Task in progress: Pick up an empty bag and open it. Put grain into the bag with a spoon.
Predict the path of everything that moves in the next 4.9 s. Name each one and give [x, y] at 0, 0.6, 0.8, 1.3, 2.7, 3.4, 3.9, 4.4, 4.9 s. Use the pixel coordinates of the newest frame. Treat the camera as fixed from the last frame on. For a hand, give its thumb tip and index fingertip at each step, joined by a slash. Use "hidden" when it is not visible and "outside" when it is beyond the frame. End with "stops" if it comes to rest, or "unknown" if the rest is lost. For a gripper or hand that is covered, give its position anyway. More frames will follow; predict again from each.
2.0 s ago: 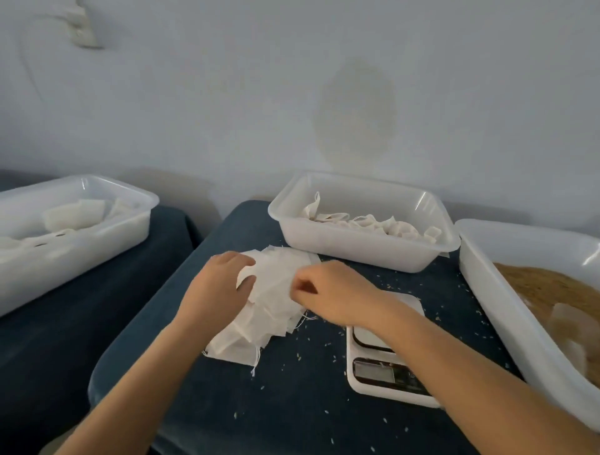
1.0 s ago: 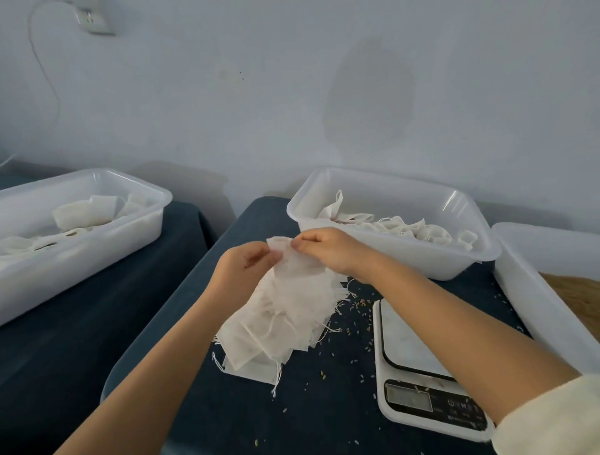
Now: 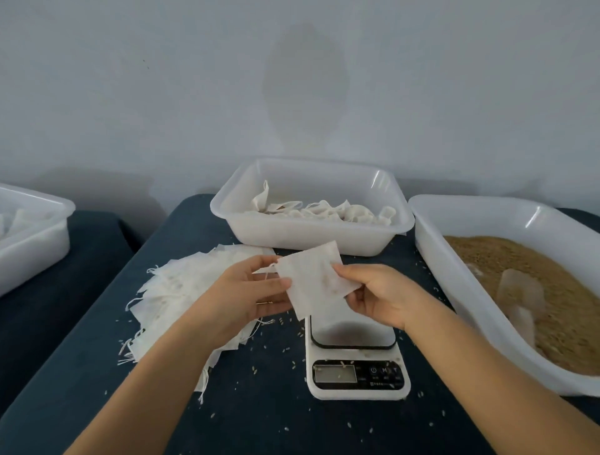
white drawstring filter bag: [317, 279] [318, 283] [326, 286] [342, 277] [362, 295] [355, 284] [390, 278] [412, 281] [468, 284]
clear plastic scoop: [520, 297] [520, 297] [520, 297] [520, 297] [520, 297] [520, 297] [518, 292] [521, 282] [545, 317]
left hand: [292, 282]/[293, 265] [331, 257]/[320, 260] [336, 267]/[325, 265] [374, 308]/[351, 238] [387, 303]/[363, 260] [377, 300]/[360, 265] [417, 294]/[402, 265] [434, 296]/[424, 266] [493, 298]/[487, 268]
right hand: [329, 269]/[324, 273] [315, 273]/[315, 265] [330, 281]/[321, 264] [336, 254]/[344, 272] [359, 266]/[354, 273] [453, 213]/[454, 229] [495, 314]/[525, 338] [567, 304]/[569, 303] [590, 326]/[599, 331]

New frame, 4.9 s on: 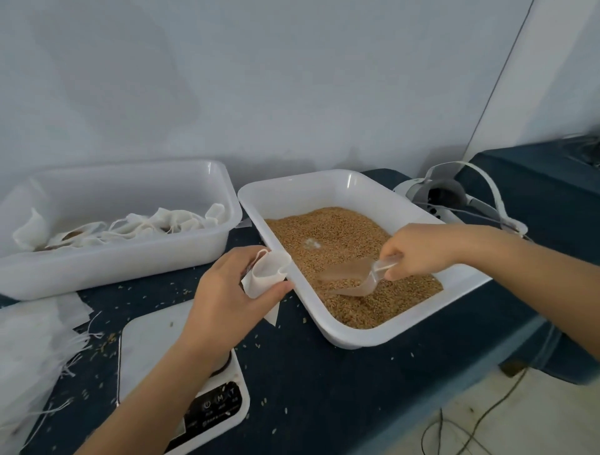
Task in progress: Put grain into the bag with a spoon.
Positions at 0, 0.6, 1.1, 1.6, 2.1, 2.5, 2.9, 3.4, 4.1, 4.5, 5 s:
white drawstring filter bag: [266, 281] [243, 283] [241, 278] [232, 277] [230, 270] [223, 278] [221, 287] [224, 292] [216, 299] [197, 293] [174, 276]
clear plastic scoop: [352, 278] [331, 265] [334, 275] [315, 258] [322, 226] [292, 252] [282, 258] [279, 259] [270, 257] [269, 253] [337, 213]
left hand: [293, 286]/[278, 259] [270, 287]/[251, 260] [266, 280]/[247, 258] [256, 278]/[237, 256] [254, 267]/[235, 254] [247, 277]/[227, 264] [247, 287]/[231, 264] [253, 297]/[239, 267] [241, 297]/[223, 278] [226, 284]/[209, 270] [196, 255]/[171, 255]
right hand: [380, 275]/[387, 276] [360, 279]/[360, 278] [359, 280]/[362, 280] [333, 273]/[340, 272] [367, 239]/[355, 238] [345, 256]/[322, 250] [327, 249]/[309, 250] [309, 238]/[309, 241] [299, 234]/[304, 236] [309, 242]/[297, 243] [368, 239]/[359, 234]

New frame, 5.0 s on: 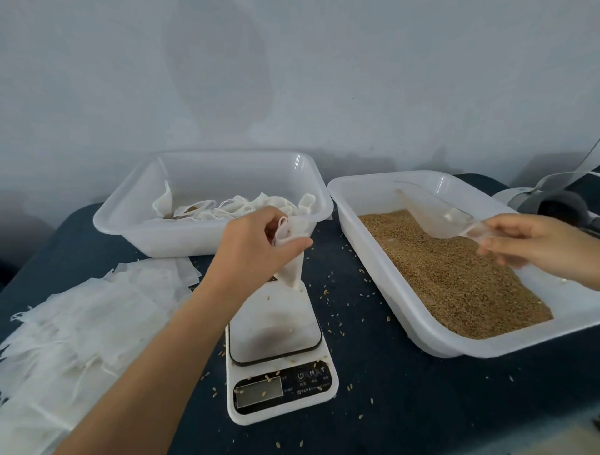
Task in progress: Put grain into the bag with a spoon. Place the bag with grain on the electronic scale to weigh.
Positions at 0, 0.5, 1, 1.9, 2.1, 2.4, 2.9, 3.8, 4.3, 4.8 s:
white drawstring filter bag: [291, 253] [271, 255] [264, 292] [264, 299] [263, 301] [257, 303] [257, 303] [264, 298] stops
clear plastic scoop: [439, 215] [430, 263] [428, 254] stops
left hand: [310, 238]/[289, 235] [279, 216]/[267, 222] [285, 250]/[261, 263] [256, 300]/[243, 284] [249, 298]/[237, 288] [235, 311]/[224, 302] [236, 319]/[232, 307] [245, 285]/[242, 266] [244, 284]/[245, 275] [246, 284]/[246, 274]
right hand: [483, 245]/[466, 239] [453, 289]/[466, 285] [252, 305]/[250, 274] [266, 289]/[275, 266] [275, 289]/[280, 262] [295, 306]/[290, 285] [295, 322]/[289, 312] [281, 285]/[274, 256] [286, 379]/[279, 278] [293, 381]/[284, 278]

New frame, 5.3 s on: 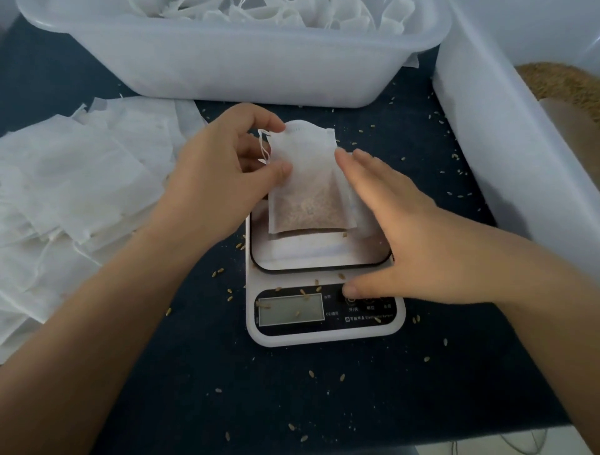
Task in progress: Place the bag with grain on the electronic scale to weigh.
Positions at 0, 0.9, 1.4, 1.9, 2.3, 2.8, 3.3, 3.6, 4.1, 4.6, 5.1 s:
left hand: [293, 159]/[291, 127] [298, 163]/[280, 110] [293, 151]/[267, 98] [286, 149]/[270, 105] [295, 153]/[279, 107] [282, 148]/[261, 101] [275, 156]/[256, 111] [272, 157]/[252, 114] [293, 168]/[272, 122] [299, 174]/[290, 158] [289, 149]/[261, 101]
right hand: [331, 296]/[336, 134] [313, 173]/[325, 106] [316, 158]/[338, 89] [321, 160]/[336, 95] [327, 162]/[340, 99] [322, 160]/[335, 98] [317, 163]/[329, 103] [319, 164]/[331, 105] [314, 156]/[330, 95] [313, 175]/[309, 119] [316, 154]/[326, 94]

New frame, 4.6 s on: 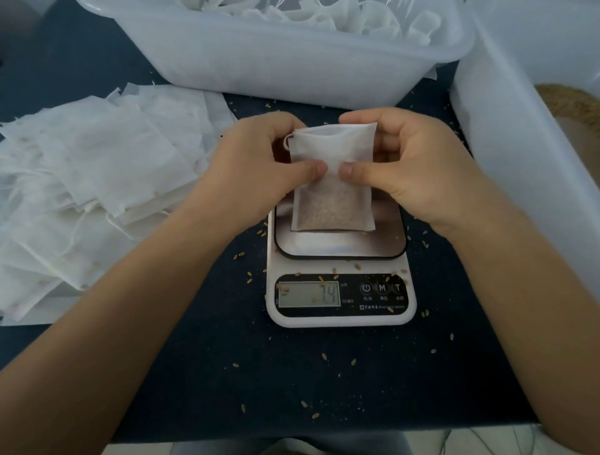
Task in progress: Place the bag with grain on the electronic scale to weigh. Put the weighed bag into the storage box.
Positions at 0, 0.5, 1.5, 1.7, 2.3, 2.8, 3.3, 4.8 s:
white drawstring filter bag: [333, 178] [330, 180] [330, 180] [330, 180] [330, 180] [331, 177] [346, 145] outside
left hand: [326, 167]/[319, 151] [319, 143]/[295, 96] [312, 149]/[292, 102] [310, 149]/[290, 106] [311, 150]/[294, 111] [305, 146]/[307, 119] [341, 145]/[329, 110] outside
right hand: [338, 169]/[340, 116] [343, 149]/[357, 95] [345, 148]/[355, 99] [343, 147]/[353, 98] [339, 147]/[347, 103] [336, 140]/[327, 116] [355, 97]/[356, 99] outside

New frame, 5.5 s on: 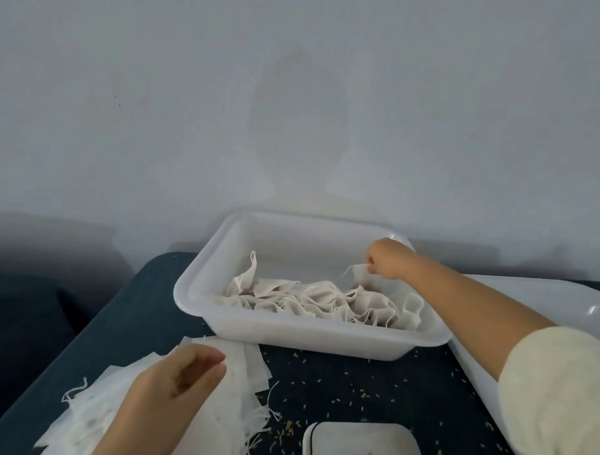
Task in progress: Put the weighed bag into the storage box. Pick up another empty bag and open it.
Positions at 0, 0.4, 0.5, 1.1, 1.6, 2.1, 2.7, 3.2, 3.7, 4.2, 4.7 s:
white drawstring filter bag: [367, 279] [375, 295] [376, 293] hidden hidden hidden hidden hidden hidden hidden hidden
white drawstring filter bag: hidden hidden hidden [192, 424] [178, 454] outside [183, 440] outside outside outside outside
left hand: [226, 374]/[227, 369] [224, 423]/[223, 416] [218, 432]/[222, 405] outside/[192, 405] outside/[175, 437] outside/[166, 412] [110, 431]/[133, 397] outside outside outside outside
right hand: [373, 268]/[378, 272] [373, 288]/[374, 285] [379, 288]/[368, 284] [237, 379]/[227, 366] outside/[188, 409] [172, 421]/[173, 420] [217, 433]/[199, 434] outside outside outside outside

